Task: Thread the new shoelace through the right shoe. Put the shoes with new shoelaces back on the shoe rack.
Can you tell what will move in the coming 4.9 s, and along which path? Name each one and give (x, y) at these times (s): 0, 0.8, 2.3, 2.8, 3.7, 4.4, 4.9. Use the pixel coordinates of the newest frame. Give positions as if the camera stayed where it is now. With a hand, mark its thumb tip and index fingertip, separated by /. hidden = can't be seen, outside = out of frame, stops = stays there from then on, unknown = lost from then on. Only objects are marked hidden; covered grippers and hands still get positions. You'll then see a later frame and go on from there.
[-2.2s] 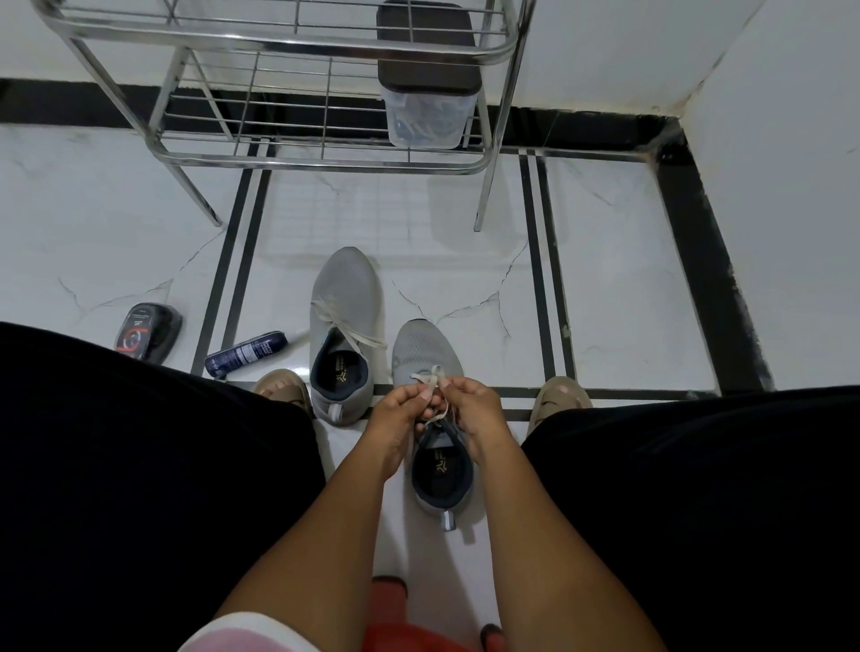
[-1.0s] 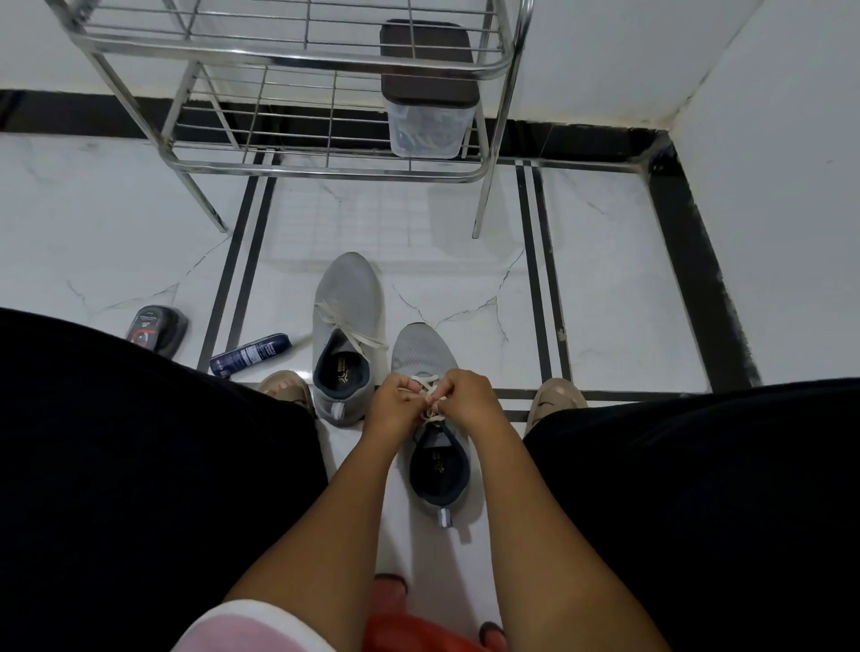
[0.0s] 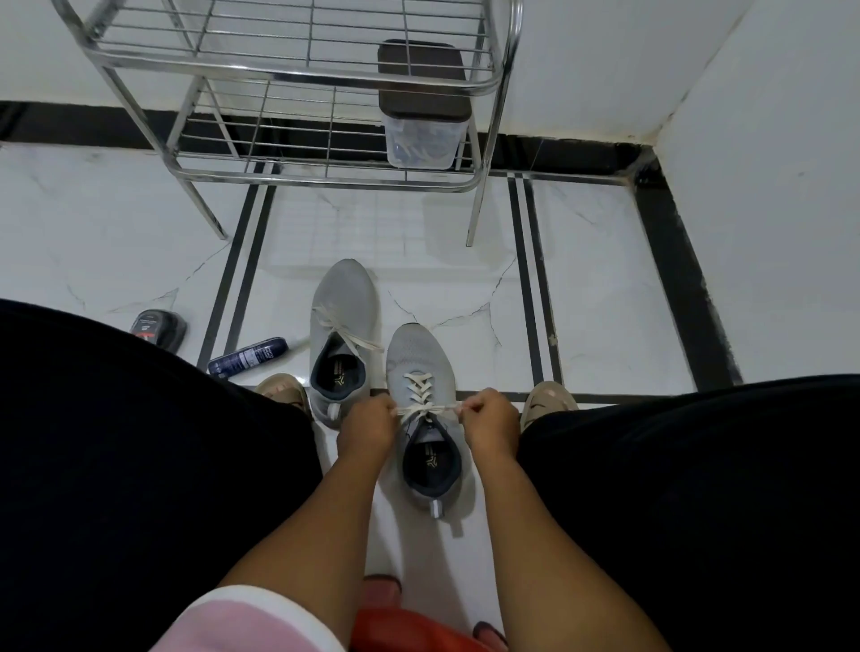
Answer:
grey sneaker: (343, 341) (343, 341) (342, 345) (347, 347) (340, 345) (166, 199) outside
grey sneaker: (426, 418) (426, 418) (425, 411) (413, 358) (403, 348) (294, 201) outside
cream shoelace: (423, 403) (423, 403) (425, 393) (414, 342) (402, 327) (288, 138) outside
left hand: (387, 411)/(393, 414) (402, 398)/(410, 401) (353, 403)/(346, 411) (328, 398)/(295, 413) (329, 394)/(334, 410) (100, 257)/(153, 303) outside
right hand: (458, 405)/(458, 409) (458, 387)/(441, 394) (444, 463)/(450, 457) (399, 393)/(422, 406) (403, 391)/(407, 391) (289, 246)/(295, 262) outside

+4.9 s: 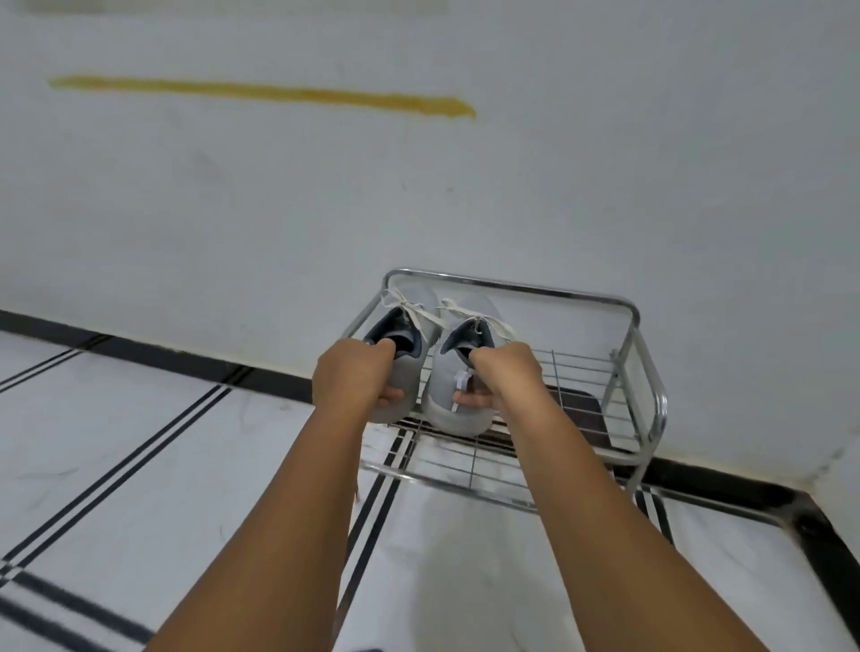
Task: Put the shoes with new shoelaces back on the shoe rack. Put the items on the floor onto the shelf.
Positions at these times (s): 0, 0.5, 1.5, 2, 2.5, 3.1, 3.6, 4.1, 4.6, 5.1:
dark shoe polish sponge case: hidden hidden hidden hidden (266, 606) (274, 615) (309, 567) (397, 417) (404, 477) (375, 532)
dark blue spray bottle: hidden hidden hidden hidden hidden outside (384, 588) (460, 452) (453, 478) (458, 519)
left hand: (383, 353)/(388, 370) (390, 340)/(394, 355) (395, 347)/(382, 336) (388, 357)/(351, 317) (270, 604)/(258, 604) (281, 639)/(254, 610) (315, 587)/(285, 571) (410, 438)/(377, 417) (414, 489)/(388, 467) (395, 527)/(368, 499)
right hand: (474, 370)/(468, 371) (465, 353)/(461, 354) (431, 365)/(446, 350) (408, 371)/(462, 338) (339, 625)/outside (345, 646)/outside (370, 583)/(381, 584) (449, 459)/(466, 432) (446, 497)/(454, 467) (452, 519)/(458, 493)

